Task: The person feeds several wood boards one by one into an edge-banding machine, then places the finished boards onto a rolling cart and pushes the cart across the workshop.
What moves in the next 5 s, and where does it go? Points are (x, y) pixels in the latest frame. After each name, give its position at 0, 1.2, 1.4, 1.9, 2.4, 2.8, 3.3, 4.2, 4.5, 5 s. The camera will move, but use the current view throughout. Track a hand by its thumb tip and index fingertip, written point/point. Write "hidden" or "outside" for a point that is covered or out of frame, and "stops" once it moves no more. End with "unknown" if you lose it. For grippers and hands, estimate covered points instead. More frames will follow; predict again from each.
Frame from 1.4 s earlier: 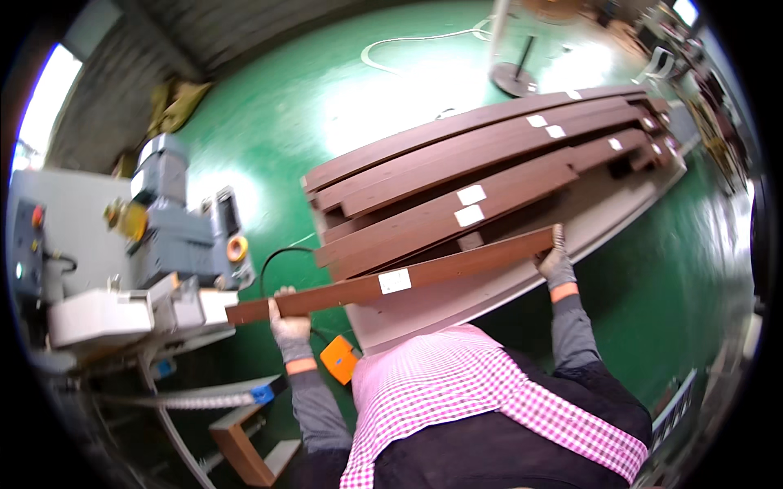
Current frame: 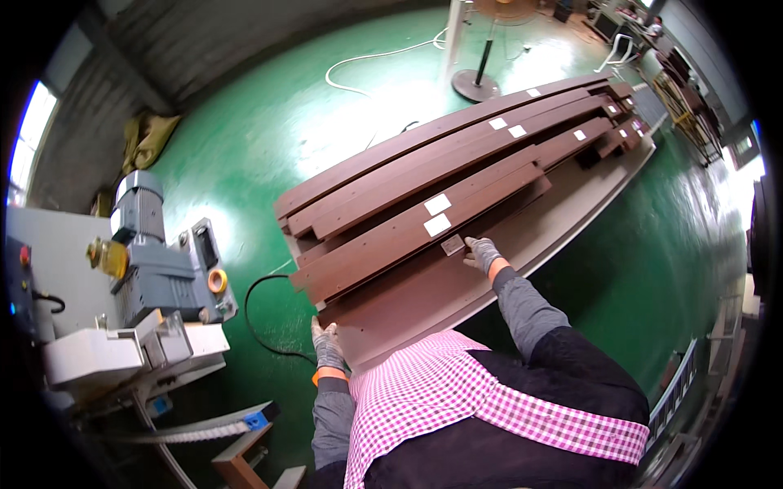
long brown wood board: hidden hidden hidden (155, 334) (169, 320) (175, 318) (239, 316) (431, 262) (440, 255) (436, 251)
left hand: (334, 325)/(314, 316) (345, 312)/(331, 308) (338, 321)/(323, 316) (206, 343)/(217, 332) (180, 310)/(190, 301) (214, 287)/(218, 287) (299, 286)/(300, 281) (331, 319)/(334, 315) (346, 326)/(344, 329) (339, 319)/(315, 310)
right hand: (467, 237)/(468, 239) (464, 236)/(466, 245) (455, 249)/(453, 260) (436, 297)/(437, 300) (419, 304)/(418, 306) (376, 303)/(369, 303) (394, 253)/(384, 255) (499, 221)/(506, 223) (497, 221)/(504, 227) (481, 227)/(484, 229)

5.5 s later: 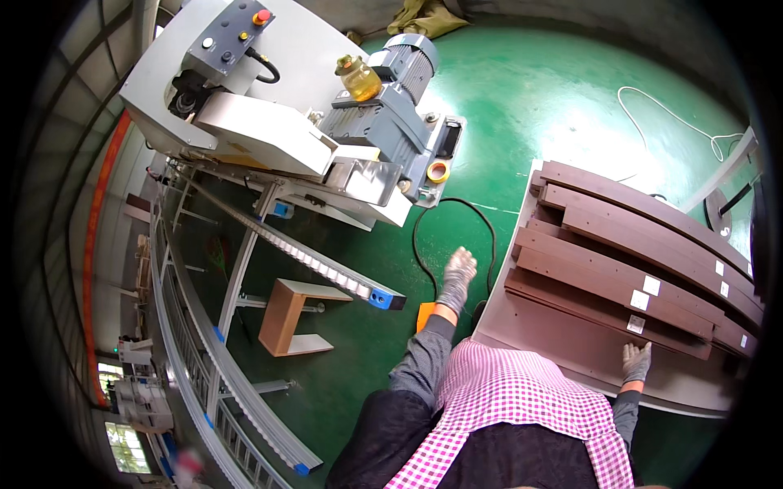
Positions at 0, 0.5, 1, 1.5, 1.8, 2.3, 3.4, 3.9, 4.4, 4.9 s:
long brown wood board: hidden (317, 175) (317, 175) (370, 170) (392, 171) (539, 243) (613, 317) (605, 311) (603, 307) (609, 312)
left hand: (469, 258)/(463, 247) (399, 207)/(412, 199) (387, 189)/(408, 189) (408, 170)/(415, 171) (459, 177)/(457, 177) (526, 253)/(532, 252) (506, 303)/(500, 305) (513, 290)/(505, 267) (486, 265)/(478, 257) (392, 223)/(401, 214)
right hand: (652, 342)/(637, 344) (601, 352)/(589, 356) (608, 350)/(596, 353) (578, 339)/(570, 339) (561, 304)/(553, 301) (620, 312)/(614, 306) (668, 339)/(663, 347) (664, 331)/(659, 336) (665, 340)/(656, 342) (604, 364)/(595, 368)

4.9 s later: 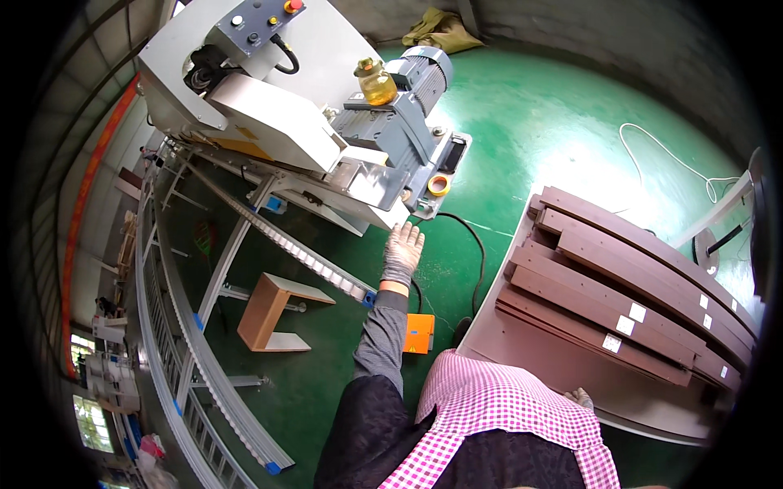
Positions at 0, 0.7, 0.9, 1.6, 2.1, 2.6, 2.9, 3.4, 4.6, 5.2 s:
long brown wood board: hidden (367, 165) (367, 165) (403, 179) (441, 202) (571, 334) (586, 337) (589, 338) (600, 339) (600, 339)
left hand: (393, 228)/(402, 220) (388, 194)/(405, 191) (393, 184)/(411, 187) (463, 190)/(466, 192) (548, 256)/(548, 247) (442, 252)/(448, 252) (495, 294)/(496, 292) (494, 316)/(488, 326) (427, 270)/(422, 258) (387, 224)/(400, 218)
right hand: (585, 386)/(575, 390) (583, 387)/(574, 389) (580, 388)/(573, 390) (562, 320)/(551, 316) (571, 262)/(566, 263) (651, 386)/(648, 387) (651, 372)/(653, 377) (661, 373)/(658, 380) (578, 385)/(582, 385) (574, 375)/(571, 376)

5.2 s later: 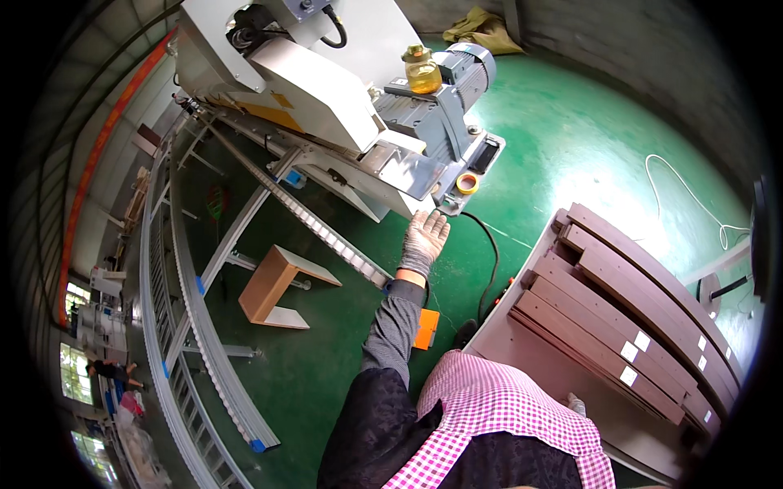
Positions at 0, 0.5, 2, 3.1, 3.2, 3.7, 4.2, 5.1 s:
long brown wood board: hidden hidden (444, 170) (573, 357) (567, 369) (572, 375) (585, 382) (585, 382)
left hand: (416, 214)/(429, 210) (413, 196)/(430, 197) (459, 169)/(468, 177) (443, 220)/(456, 219) (446, 230)/(457, 232) (497, 321)/(500, 317) (474, 326)/(474, 320) (422, 213)/(440, 208)
right hand: (570, 393)/(566, 394) (563, 400)/(560, 401) (561, 390)/(553, 388) (627, 431)/(619, 426) (617, 436)/(612, 431) (578, 398)/(582, 394) (543, 408)/(545, 403) (561, 394)/(558, 396)

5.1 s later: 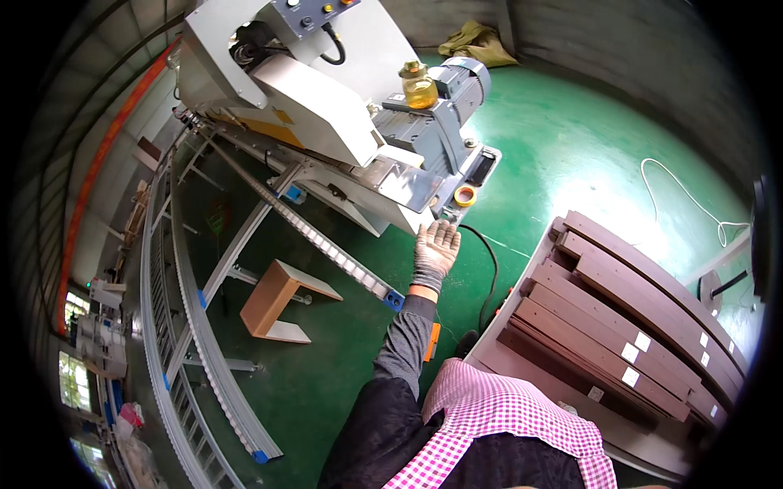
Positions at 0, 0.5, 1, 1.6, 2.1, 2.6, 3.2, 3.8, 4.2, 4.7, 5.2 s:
long brown wood board: hidden (387, 165) (422, 176) (450, 190) (535, 253) (568, 374) (585, 384) (581, 382) (578, 376) stops
left hand: (421, 226)/(437, 221) (418, 212)/(438, 214) (431, 182)/(434, 189) (499, 184)/(505, 189) (574, 289)/(573, 289) (471, 296)/(475, 298) (493, 367)/(497, 356) (486, 336)/(483, 327) (485, 314)/(479, 307) (423, 230)/(435, 226) (415, 217)/(432, 216)
right hand: (563, 400)/(560, 402) (557, 410)/(554, 412) (548, 405)/(543, 404) (560, 358)/(556, 355) (611, 328)/(610, 321) (601, 424)/(612, 420) (586, 413)/(598, 404) (612, 405)/(610, 400) (586, 407)/(584, 402) (567, 401)/(561, 399) (567, 403)/(562, 403)

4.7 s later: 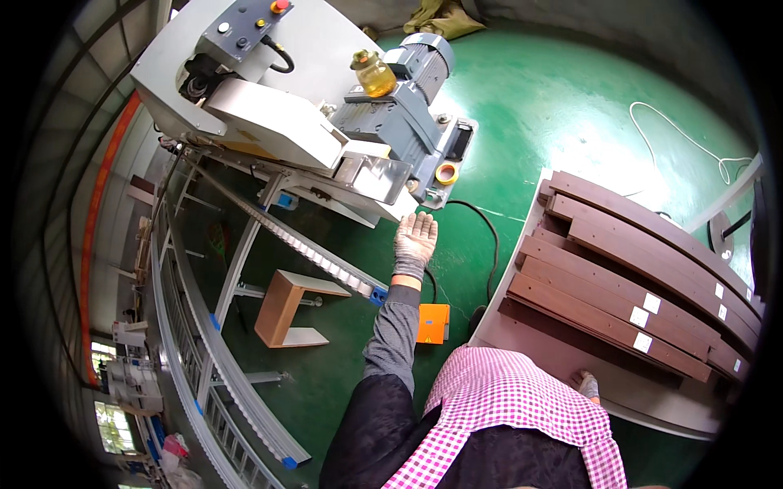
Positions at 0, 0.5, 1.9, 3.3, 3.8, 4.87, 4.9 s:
long brown wood board: hidden hidden hidden hidden (356, 159) (415, 171) (415, 171)
left hand: (402, 219)/(414, 213) (390, 208)/(409, 203) (391, 192)/(412, 192) (383, 197)/(405, 196) (386, 192)/(408, 189) (447, 173)/(453, 175) (451, 175)/(457, 177)
right hand: (584, 369)/(578, 368) (582, 372)/(579, 371) (583, 377)/(575, 379) (585, 374)/(580, 375) (585, 374)/(580, 376) (571, 352)/(564, 349) (569, 348)/(561, 343)

